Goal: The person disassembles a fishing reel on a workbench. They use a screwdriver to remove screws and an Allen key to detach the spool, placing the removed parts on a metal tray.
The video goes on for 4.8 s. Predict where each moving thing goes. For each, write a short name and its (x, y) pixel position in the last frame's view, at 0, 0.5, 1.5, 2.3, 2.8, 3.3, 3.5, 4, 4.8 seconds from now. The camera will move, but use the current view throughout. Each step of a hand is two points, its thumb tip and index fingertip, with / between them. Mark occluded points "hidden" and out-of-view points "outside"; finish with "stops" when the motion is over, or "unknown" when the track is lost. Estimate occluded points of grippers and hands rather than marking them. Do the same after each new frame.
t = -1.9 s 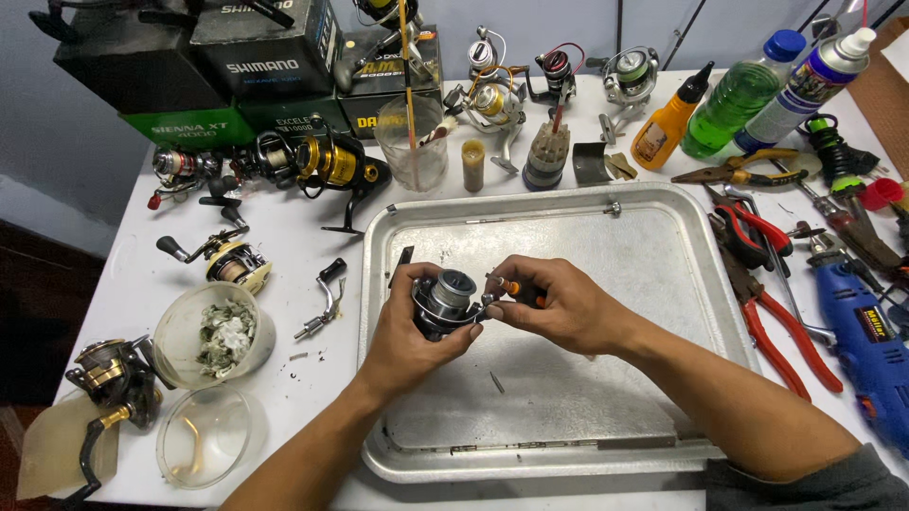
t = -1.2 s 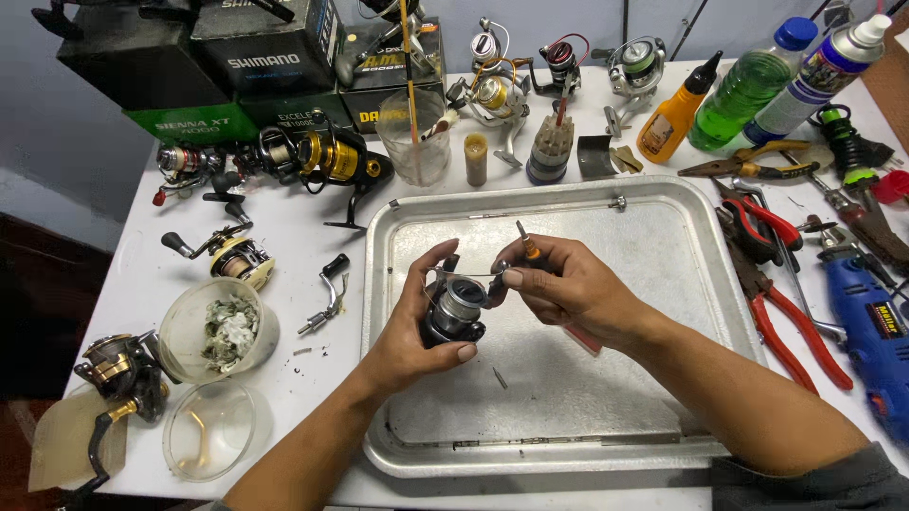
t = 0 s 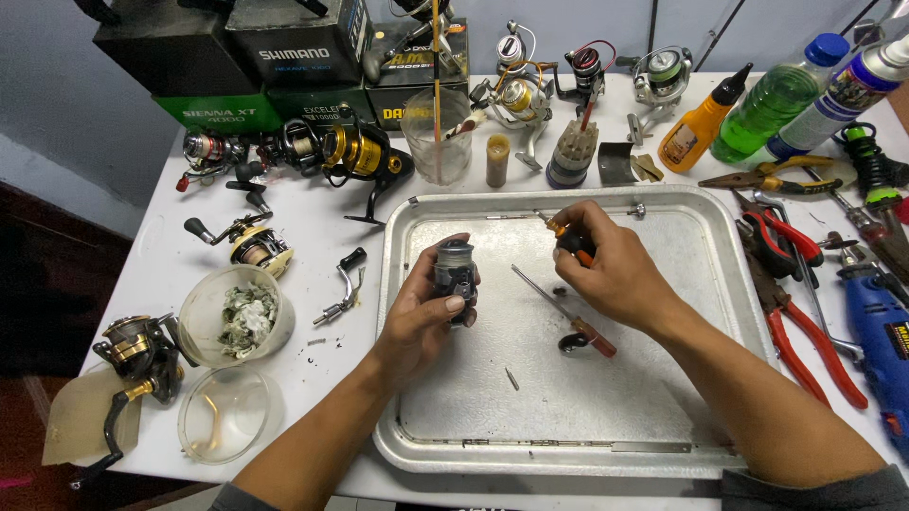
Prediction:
black spinning reel with silver spool: (454, 281) (436, 272) (436, 272) (438, 272) (439, 279) (434, 276) (438, 278) (440, 278) (462, 289)
orange and black screwdriver: (571, 241) (530, 296) (521, 304) (524, 305) (515, 304) (513, 307) (519, 310) (522, 309) (542, 300)
left hand: (457, 304)/(465, 241) (459, 302)/(438, 229) (475, 301)/(430, 231) (479, 304)/(431, 236) (485, 310)/(433, 245) (478, 306)/(426, 242) (480, 308)/(429, 242) (480, 307)/(431, 244) (499, 322)/(450, 249)
right hand: (555, 253)/(555, 223) (523, 299)/(505, 276) (513, 309)/(499, 296) (514, 307)/(500, 299) (525, 302)/(502, 300) (511, 311)/(495, 296) (510, 318)/(498, 295) (503, 320)/(495, 288) (511, 306)/(506, 296)

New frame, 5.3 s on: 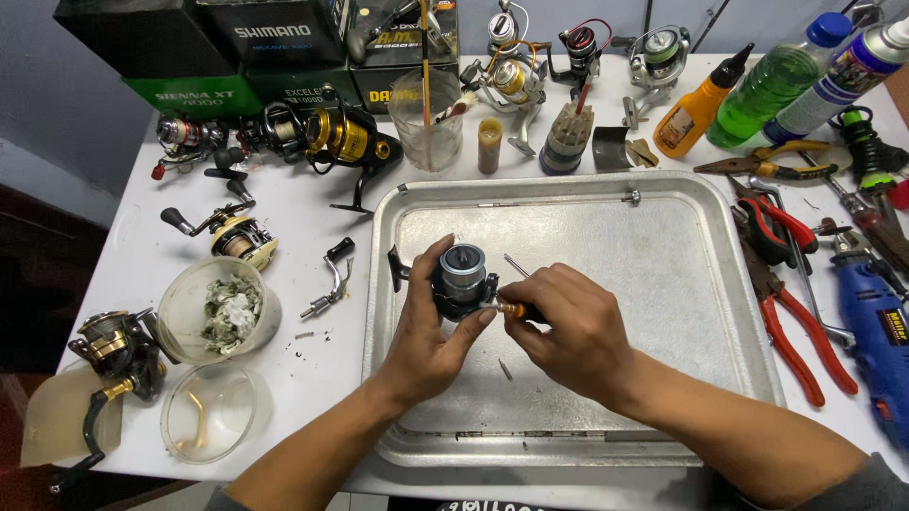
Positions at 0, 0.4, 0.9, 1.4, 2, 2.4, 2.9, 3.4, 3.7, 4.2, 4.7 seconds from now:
black spinning reel with silver spool: (462, 281) (419, 254) (307, 232) (298, 233) (313, 236) (376, 237) (420, 256) (422, 259) (417, 260) (416, 263) (379, 250)
orange and black screwdriver: (524, 311) (522, 292) (459, 292) (412, 274) (401, 265) (474, 266) (484, 287) (489, 314) (508, 297) (489, 285) (467, 284)
small silver reel cover: hidden hidden hidden hidden hidden (409, 270) (441, 285) (440, 298) (457, 278) (452, 280) (427, 284)
left hand: (489, 317)/(445, 241) (445, 279)/(411, 216) (326, 248)/(281, 198) (316, 252)/(268, 199) (328, 254)/(284, 196) (389, 264)/(350, 194) (423, 282)/(403, 218) (425, 272)/(413, 218) (418, 278)/(418, 222) (425, 286)/(424, 227) (392, 262)/(383, 220)
right hand: (501, 305)/(501, 297) (502, 293)/(504, 285) (454, 299)/(450, 287) (404, 290)/(398, 278) (403, 276)/(396, 266) (437, 255)/(417, 224) (458, 279)/(443, 263) (472, 300)/(465, 297) (480, 285)/(476, 285) (482, 286)/(474, 276) (464, 294)/(456, 276)

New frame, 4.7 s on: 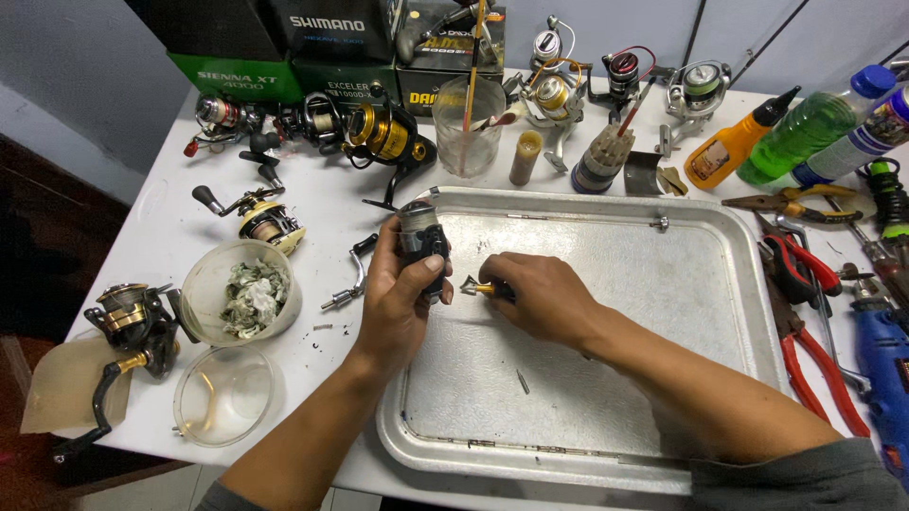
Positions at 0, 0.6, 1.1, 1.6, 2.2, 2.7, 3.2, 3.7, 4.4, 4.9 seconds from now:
black spinning reel with silver spool: (422, 246) (403, 236) (412, 240) (432, 243) (442, 219) (473, 253) (509, 281) (510, 282) (480, 265) (464, 255)
orange and black screwdriver: (497, 290) (489, 279) (538, 196) (565, 205) (703, 187) (737, 167) (588, 321) (567, 333) (660, 238) (668, 247)
small silver reel cover: (469, 285) (471, 288) hidden hidden hidden (678, 201) stops
left hand: (436, 260)/(426, 216) (421, 252)/(406, 202) (426, 261)/(409, 202) (451, 263)/(433, 206) (462, 240)/(447, 182) (482, 274)/(476, 221) (523, 312)/(520, 236) (521, 314)/(516, 241) (503, 297)/(490, 228) (471, 275)/(466, 221)
right hand: (493, 299)/(488, 280) (484, 294)/(482, 268) (525, 218)/(530, 193) (555, 216)/(562, 197) (688, 197)/(699, 179) (697, 174)/(709, 164) (557, 313)/(543, 291) (550, 307)/(538, 295) (624, 243)/(630, 225) (662, 264)/(665, 252)

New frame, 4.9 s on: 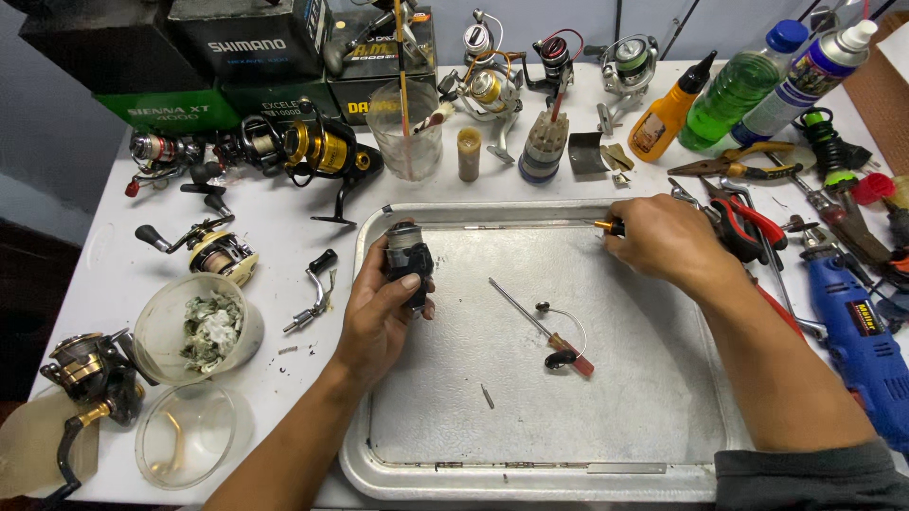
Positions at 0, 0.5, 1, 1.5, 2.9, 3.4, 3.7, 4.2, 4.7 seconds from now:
black spinning reel with silver spool: (408, 261) (403, 259) (374, 254) (377, 258) (440, 284) stops
orange and black screwdriver: (614, 226) (597, 213) (483, 318) (498, 281) (609, 253) (609, 256) (606, 255) (604, 254) (599, 250)
left hand: (414, 281)/(408, 227) (409, 287)/(407, 228) (386, 276)/(373, 227) (387, 278)/(375, 223) (440, 315)/(448, 255) stops
right hand: (609, 242)/(612, 230) (583, 228)/(587, 211) (494, 319)/(455, 298) (479, 305)/(450, 271) (569, 262)/(567, 240) (565, 290)/(557, 234) (561, 293)/(556, 234) (563, 287)/(556, 235) (556, 268)/(559, 238)

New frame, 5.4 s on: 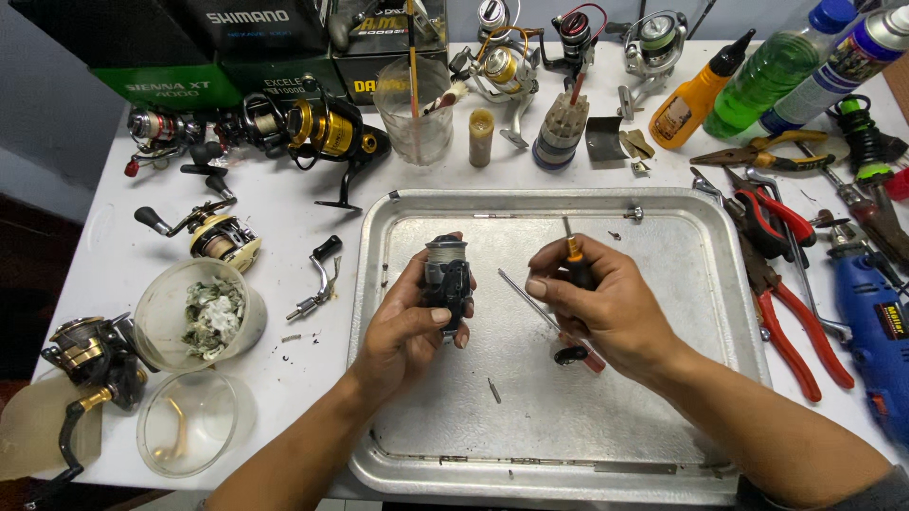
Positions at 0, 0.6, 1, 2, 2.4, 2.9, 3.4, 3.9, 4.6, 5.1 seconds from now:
black spinning reel with silver spool: (446, 282) (396, 263) (405, 256) (380, 245) (376, 245) (366, 250) (356, 252) (379, 253) (477, 253) (478, 278)
orange and black screwdriver: (577, 264) (540, 285) (477, 315) (484, 300) stops
thin metal Allen key: hidden hidden hidden hidden hidden hidden hidden hidden (631, 255) (530, 284)
left hand: (443, 317)/(457, 245) (401, 298)/(408, 224) (413, 283)/(414, 231) (391, 275)/(376, 197) (385, 276)/(371, 203) (377, 278)/(363, 206) (366, 281)/(353, 210) (387, 289)/(373, 210) (486, 286)/(480, 219) (501, 310)/(485, 228)
right hand: (533, 290)/(538, 266) (512, 293)/(509, 272) (493, 319)/(472, 296) (782, 296)/(776, 280) (798, 337)/(794, 308) (793, 256)/(816, 208) (742, 276)/(740, 258) (735, 279)/(742, 280) (628, 283)/(637, 249) (535, 289)/(527, 278)

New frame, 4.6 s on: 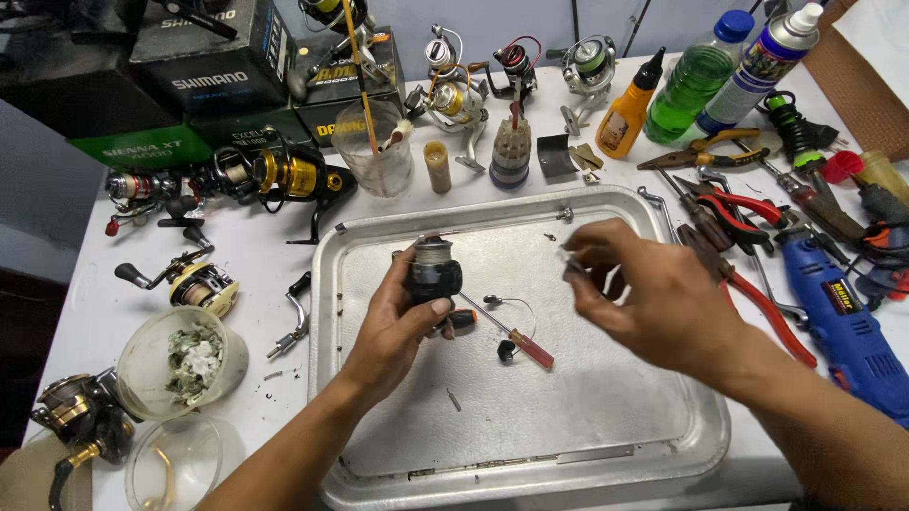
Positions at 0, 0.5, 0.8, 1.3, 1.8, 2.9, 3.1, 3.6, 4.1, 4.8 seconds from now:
black spinning reel with silver spool: (433, 274) (435, 297) (439, 297) (433, 292) (407, 271) (312, 245) (312, 244) (334, 250) (338, 250) (246, 247)
thin metal Allen key: (571, 261) (478, 298) (479, 296) (475, 293) (572, 209) (552, 228) (552, 229) (551, 229) (552, 226) (525, 229)
left hand: (442, 303)/(435, 242) (457, 325)/(438, 250) (462, 327)/(443, 253) (458, 324)/(438, 253) (421, 292)/(403, 228) (341, 260)/(302, 211) (336, 253)/(294, 212) (354, 260)/(322, 214) (360, 263)/(328, 212) (272, 260)/(232, 220)
right hand: (572, 287)/(576, 255) (484, 301)/(473, 292) (484, 301)/(473, 292) (487, 296)/(477, 292) (580, 210)/(579, 201) (561, 231)/(562, 222) unknown

